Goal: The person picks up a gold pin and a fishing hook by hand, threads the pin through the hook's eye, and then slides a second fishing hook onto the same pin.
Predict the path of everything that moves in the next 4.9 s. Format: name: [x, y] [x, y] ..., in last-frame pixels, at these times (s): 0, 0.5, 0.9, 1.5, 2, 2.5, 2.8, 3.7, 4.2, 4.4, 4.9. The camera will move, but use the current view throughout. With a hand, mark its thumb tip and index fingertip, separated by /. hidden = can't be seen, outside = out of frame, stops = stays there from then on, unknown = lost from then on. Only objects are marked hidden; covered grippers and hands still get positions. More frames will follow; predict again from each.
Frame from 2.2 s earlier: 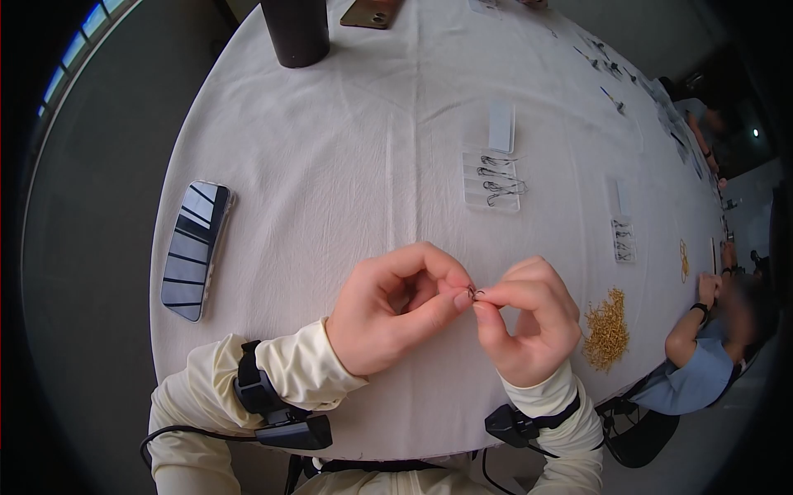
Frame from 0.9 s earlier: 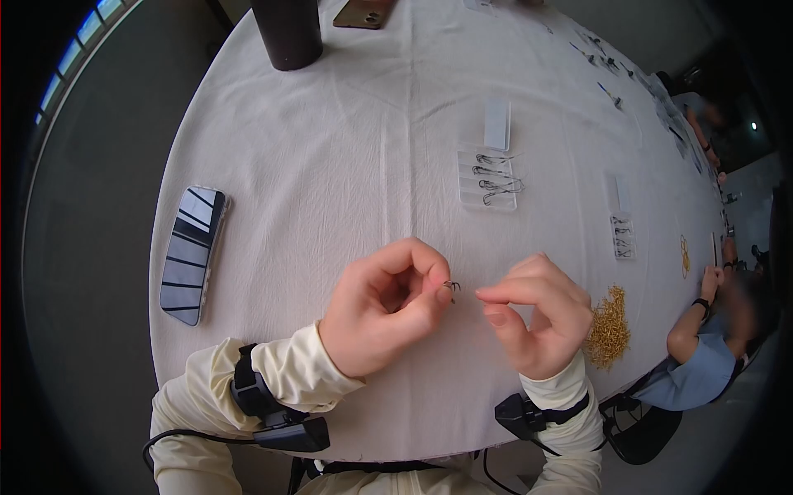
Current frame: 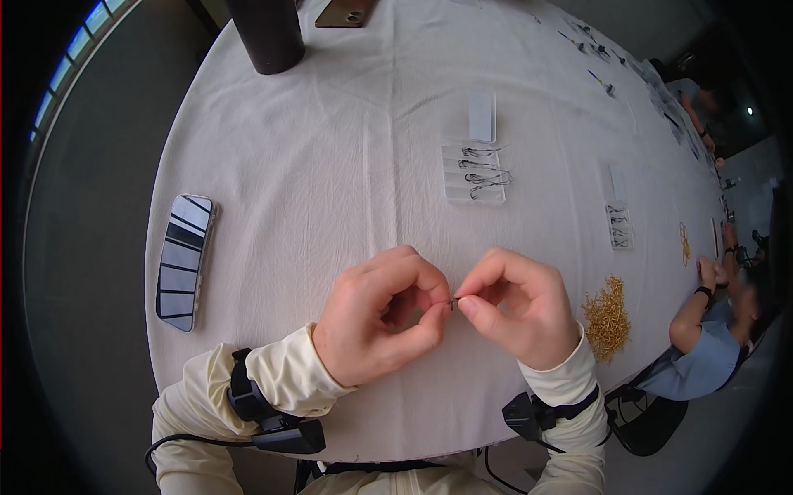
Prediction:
dark fishing hook with cord loop: [454, 301] [455, 298] [455, 295] [465, 302] [470, 283] [453, 294] [455, 289] [452, 279] [450, 276] [447, 273] [446, 284]
left hand: [436, 312]/[429, 304] [443, 309]/[433, 302] [437, 309]/[431, 304] [444, 309]/[439, 308] [438, 288]/[434, 292] [435, 289]/[434, 293] [437, 297]/[437, 295] [437, 292]/[434, 290] stops
right hand: [460, 303]/[462, 296] [461, 297]/[459, 291] [469, 293]/[466, 283] [479, 300]/[487, 297] [480, 282]/[480, 281] [462, 291]/[465, 288] [467, 286]/[468, 284] [467, 286]/[479, 283] [461, 290]/[467, 284] [463, 304]/[463, 279] [458, 303]/[453, 292]

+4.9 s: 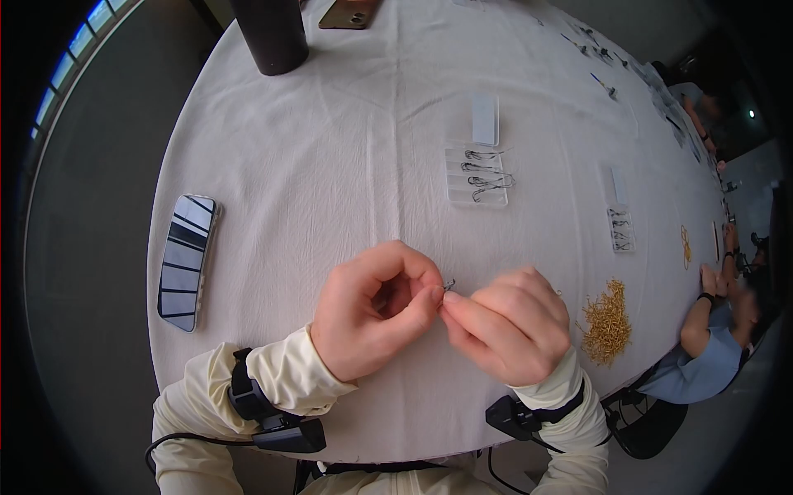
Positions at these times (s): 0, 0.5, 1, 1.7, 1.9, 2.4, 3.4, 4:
gold pin: hidden hidden hidden [446, 313] [444, 318] [439, 318] [453, 296] [451, 300]
dark fishing hook with cord loop: [449, 286] [456, 309] [454, 284] [454, 296] [454, 295] [455, 295] [473, 272] hidden
left hand: [434, 293]/[431, 290] [438, 310]/[432, 311] [437, 301]/[433, 296] [439, 294]/[439, 297] [438, 293]/[441, 295] [445, 294]/[448, 294] [436, 308]/[448, 293] [435, 309]/[454, 289]
right hand: [461, 305]/[456, 294] [469, 299]/[473, 292] [465, 292]/[478, 296] [465, 291]/[464, 282] [465, 293]/[464, 282] [462, 295]/[468, 289] [481, 275]/[488, 269] [475, 279]/[480, 271]

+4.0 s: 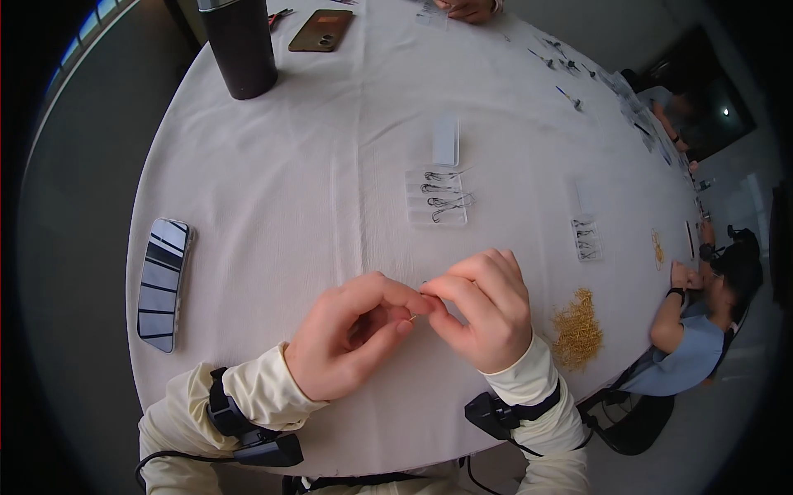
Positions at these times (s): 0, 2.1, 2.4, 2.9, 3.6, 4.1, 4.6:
gold pin: [411, 318] [406, 300] [403, 296] [404, 298] [410, 304] [404, 301] [400, 309]
dark fishing hook with cord loop: hidden hidden [428, 286] [442, 278] [436, 281] [421, 291] [424, 300]
left hand: [396, 327]/[414, 308] [391, 308]/[398, 300] [391, 303]/[401, 293] [391, 305]/[399, 297] [391, 313]/[407, 300] [396, 311]/[406, 299] [394, 320]/[414, 302]

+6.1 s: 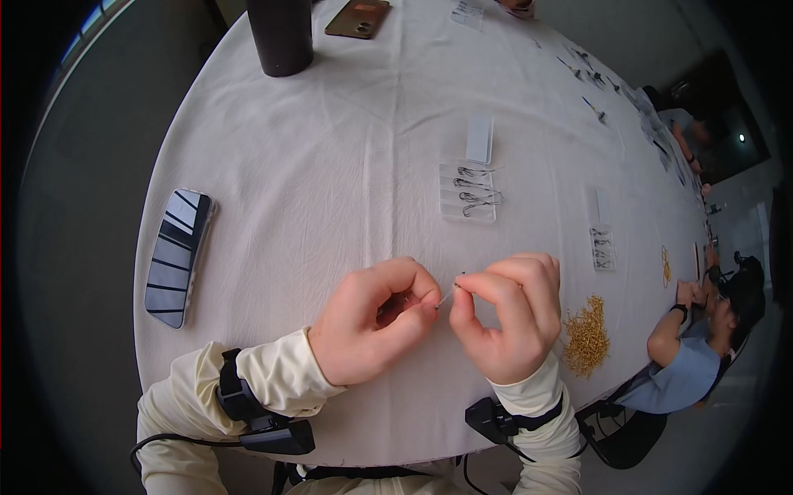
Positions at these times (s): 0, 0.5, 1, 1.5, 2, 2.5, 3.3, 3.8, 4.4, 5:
gold pin: [419, 294] [437, 299] [454, 305] [446, 284] [424, 278] [418, 282] [416, 280] [420, 279] [420, 276] [426, 284]
dark fishing hook with cord loop: [451, 290] [458, 295] [490, 281] [475, 286] [452, 294] [451, 293] [451, 277] [437, 280] [437, 282] [423, 294]
left hand: [425, 312]/[425, 312] [428, 309]/[428, 311] [438, 314]/[427, 320] [429, 286]/[428, 292] [398, 276]/[410, 271] [388, 279]/[396, 275] [390, 280]/[397, 275] [399, 283]/[401, 276] [398, 276]/[406, 271] [410, 288]/[417, 281]
right hand: [462, 290]/[470, 282] [483, 281]/[492, 276] [510, 274]/[519, 268] [497, 283]/[503, 278] [462, 304]/[467, 287] [456, 304]/[461, 290] [468, 285]/[475, 283] [447, 285]/[452, 280] [449, 285]/[457, 284] [501, 238]/[503, 224]

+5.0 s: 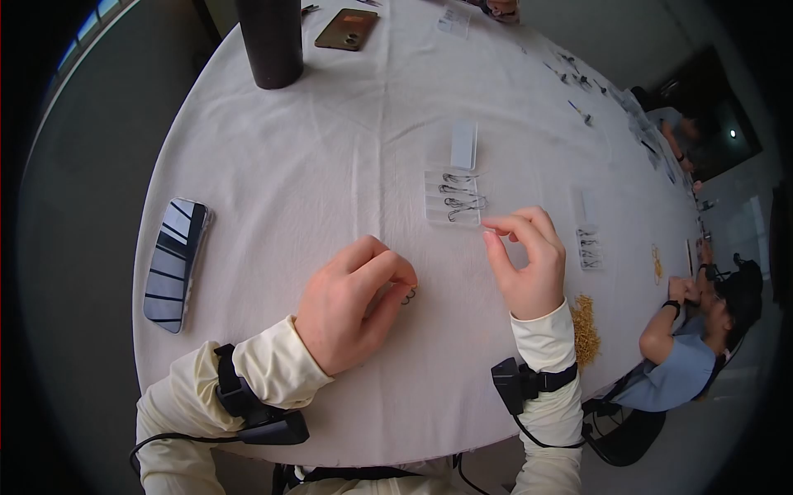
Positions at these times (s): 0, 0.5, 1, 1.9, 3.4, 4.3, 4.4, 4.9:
dark fishing hook with cord loop: [457, 214] [452, 212] [445, 291] [451, 293] [450, 291] [466, 295] [466, 294] [434, 286]
right hand: [485, 241]/[487, 228] [467, 213]/[469, 204] [462, 284]/[465, 278] [492, 295]/[490, 290] [476, 306]/[472, 303] [497, 296]/[491, 286] [472, 301]/[468, 292] [442, 289]/[450, 285]

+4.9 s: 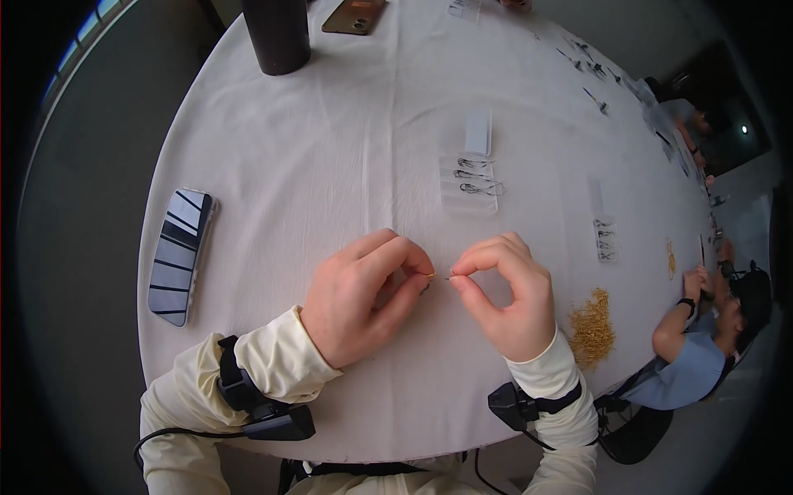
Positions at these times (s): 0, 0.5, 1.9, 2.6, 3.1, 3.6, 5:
gold pin: [430, 275] [433, 276] [440, 292] [433, 288] [437, 289] hidden [436, 291]
dark fishing hook with cord loop: [425, 287] hidden hidden hidden hidden hidden [428, 321]
dark fishing hook with cord loop: [449, 277] [442, 279] [445, 290] [445, 288] hidden hidden [440, 308]
left hand: [409, 277]/[416, 272] [414, 280]/[420, 275] [420, 299]/[431, 287] [413, 294]/[426, 284] [425, 296]/[424, 292] [426, 292]/[423, 291] [425, 276]/[434, 290]
right hand: [457, 280]/[465, 276] [452, 285]/[457, 284] [451, 286]/[457, 285] [452, 284]/[456, 282] [444, 293]/[452, 290] [452, 283]/[456, 283] [454, 322]/[456, 322]

